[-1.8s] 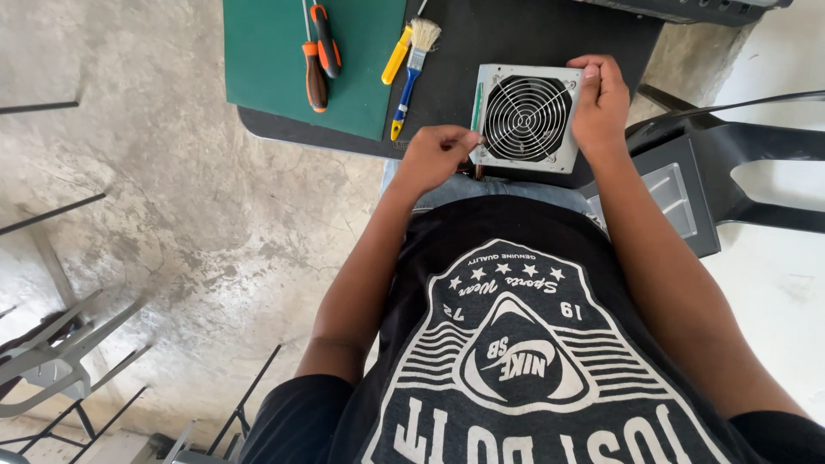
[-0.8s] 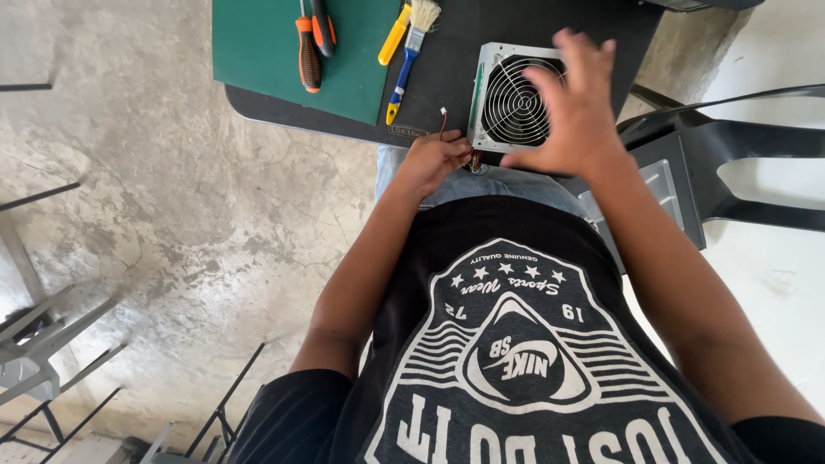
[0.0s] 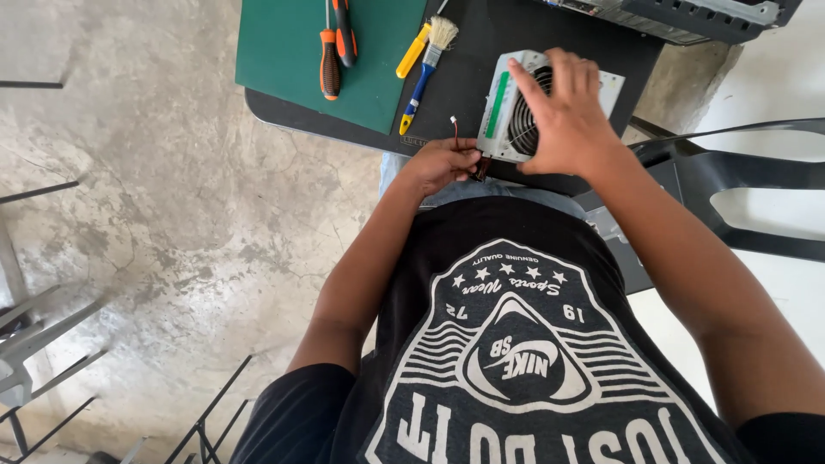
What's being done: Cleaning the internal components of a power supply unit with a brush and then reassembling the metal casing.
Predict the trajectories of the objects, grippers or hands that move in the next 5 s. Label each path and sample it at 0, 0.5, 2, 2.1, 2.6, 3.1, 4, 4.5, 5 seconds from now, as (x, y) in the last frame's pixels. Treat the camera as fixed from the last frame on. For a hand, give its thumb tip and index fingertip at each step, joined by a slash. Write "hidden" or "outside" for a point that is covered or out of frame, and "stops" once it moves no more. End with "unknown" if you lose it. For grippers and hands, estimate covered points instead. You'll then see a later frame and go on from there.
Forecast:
power supply metal cover with fan grille: (539, 110) (616, 88) (600, 81) (596, 82) (595, 85) (601, 91) (606, 91) (616, 90) (618, 92)
left hand: (478, 158)/(477, 146) (493, 100)/(491, 82) (493, 117)/(504, 120) (485, 108)/(494, 110) (489, 111)/(493, 111) (483, 111)/(495, 111) (503, 122)/(506, 127) (489, 129)/(498, 134) (493, 117)/(495, 115)
right hand: (520, 173)/(511, 60) (568, 143)/(641, 18) (543, 129)/(618, 23) (542, 127)/(609, 26) (545, 131)/(607, 24) (553, 137)/(608, 28) (558, 134)/(623, 29) (567, 136)/(630, 26) (571, 139)/(629, 27)

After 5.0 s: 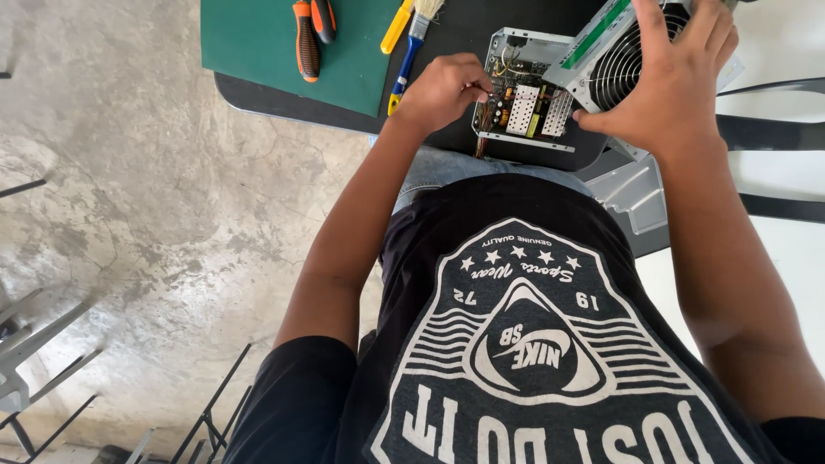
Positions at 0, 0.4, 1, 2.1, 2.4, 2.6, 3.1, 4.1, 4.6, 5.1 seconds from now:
power supply metal cover with fan grille: (623, 62) (620, 65) (619, 64) (605, 67) stops

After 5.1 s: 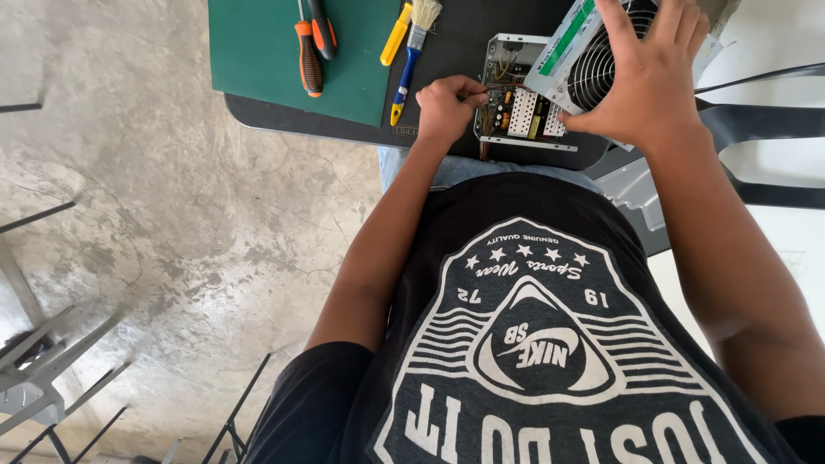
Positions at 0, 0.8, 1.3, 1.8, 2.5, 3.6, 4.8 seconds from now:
power supply metal cover with fan grille: (599, 62) (600, 66) (600, 66) (603, 67) (603, 68) (578, 80) (577, 64)
left hand: (487, 96)/(484, 94) (493, 101)/(486, 98) (487, 98)/(486, 96) (482, 94)/(489, 87) (485, 97)/(494, 97) (484, 93)/(485, 88) (508, 99)/(509, 97)
right hand: (561, 116)/outside (563, 112)/(603, 1) (563, 118)/(603, 1) (563, 118)/outside (561, 121)/(596, 1) (557, 148)/(545, 35) (537, 111)/outside

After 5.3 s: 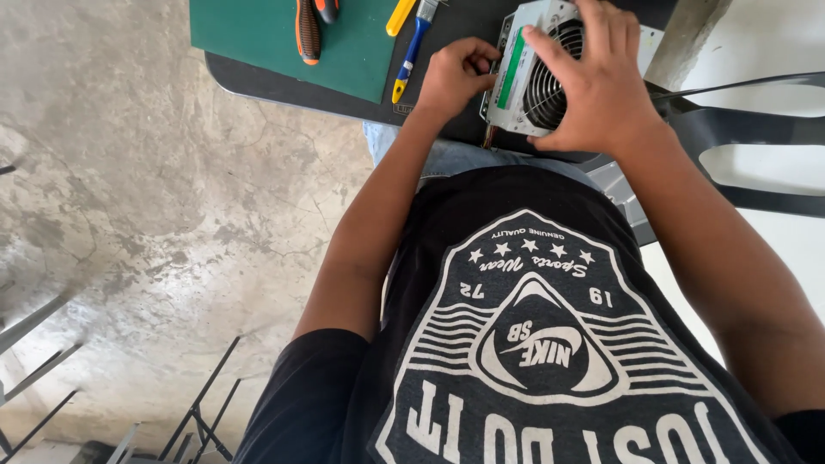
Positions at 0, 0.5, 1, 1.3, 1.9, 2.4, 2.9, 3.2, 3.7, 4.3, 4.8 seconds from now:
power supply metal cover with fan grille: (554, 77) (547, 72) (552, 70) (555, 70) (553, 72) (558, 77) (565, 73) (572, 64) (584, 48) (624, 33) (568, 62)
power supply base with circuit board: (500, 90) (512, 104) (525, 119) (534, 128) (534, 133) (527, 132) (526, 127) (524, 120) (528, 75) stops
left hand: (494, 80)/(496, 59) (509, 62)/(497, 54) (502, 130)/(499, 56) (509, 122)/(496, 82) (505, 131)/(483, 92) (490, 108)/(495, 77) (509, 119)/(500, 70) (517, 124)/(494, 61) (523, 85)/(514, 72) (540, 56)/(554, 49) (517, 48)/(550, 21)
right hand: (529, 139)/(529, 32) (512, 138)/(514, 26) (522, 129)/(523, 23) (523, 132)/(529, 22) (522, 130)/(533, 24) (518, 121)/(544, 27) (524, 123)/(551, 25) (537, 114)/(561, 11) (539, 97)/outside (573, 83)/outside (528, 122)/(549, 15)

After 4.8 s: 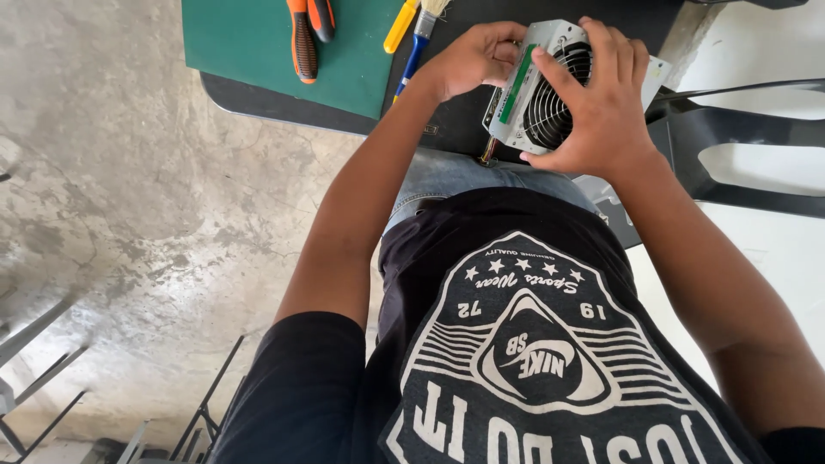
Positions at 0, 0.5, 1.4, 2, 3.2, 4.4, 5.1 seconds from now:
power supply metal cover with fan grille: (557, 97) (552, 96) (592, 69) (551, 101) (545, 98) (568, 99) (559, 99)
left hand: (508, 74)/(539, 49) (524, 39)/(520, 51) (497, 95)/(520, 84) (530, 41)/(520, 80) (523, 71)/(516, 54) (549, 49)/(564, 18) (558, 21)/outside
right hand: (520, 150)/(537, 55) (504, 158)/(526, 51) (529, 110)/(580, 13) (510, 158)/(529, 56) (512, 157)/(522, 53) (659, 62)/(634, 65) (641, 51)/(619, 61)

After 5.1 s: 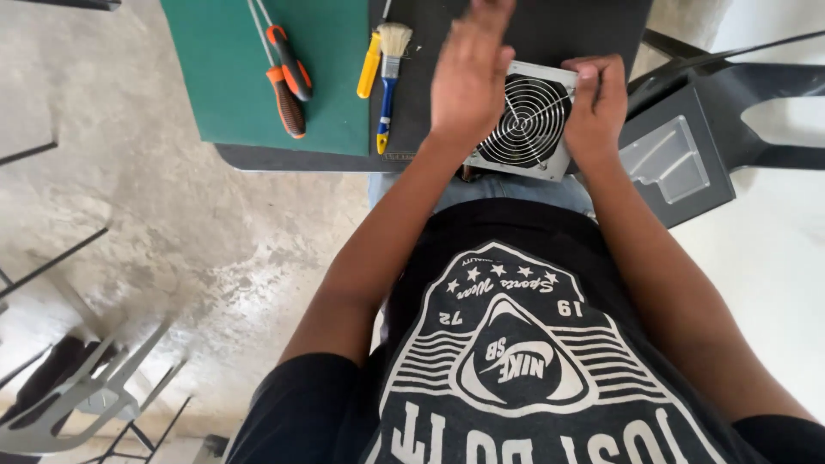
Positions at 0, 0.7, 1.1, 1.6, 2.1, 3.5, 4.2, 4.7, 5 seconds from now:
power supply metal cover with fan grille: (522, 120) (524, 119) (527, 114) (525, 112) (526, 112) (493, 106) (476, 115) (478, 121) (473, 117)
left hand: (505, 48)/(508, 3) (496, 128)/(476, 77) (494, 101)/(484, 49) (499, 66)/(507, 51) (491, 82)/(496, 42) (465, 68)/(449, 18) (447, 100)/(432, 44) (449, 92)/(437, 41) (444, 98)/(437, 42)
right hand: (592, 64)/(578, 72) (578, 101)/(599, 60) (581, 94)/(616, 51) (575, 61)/(586, 58) (513, 182)/(605, 89) (553, 99)/(593, 54) (510, 115)/(550, 66) (561, 124)/(611, 80) (492, 110)/(548, 75)

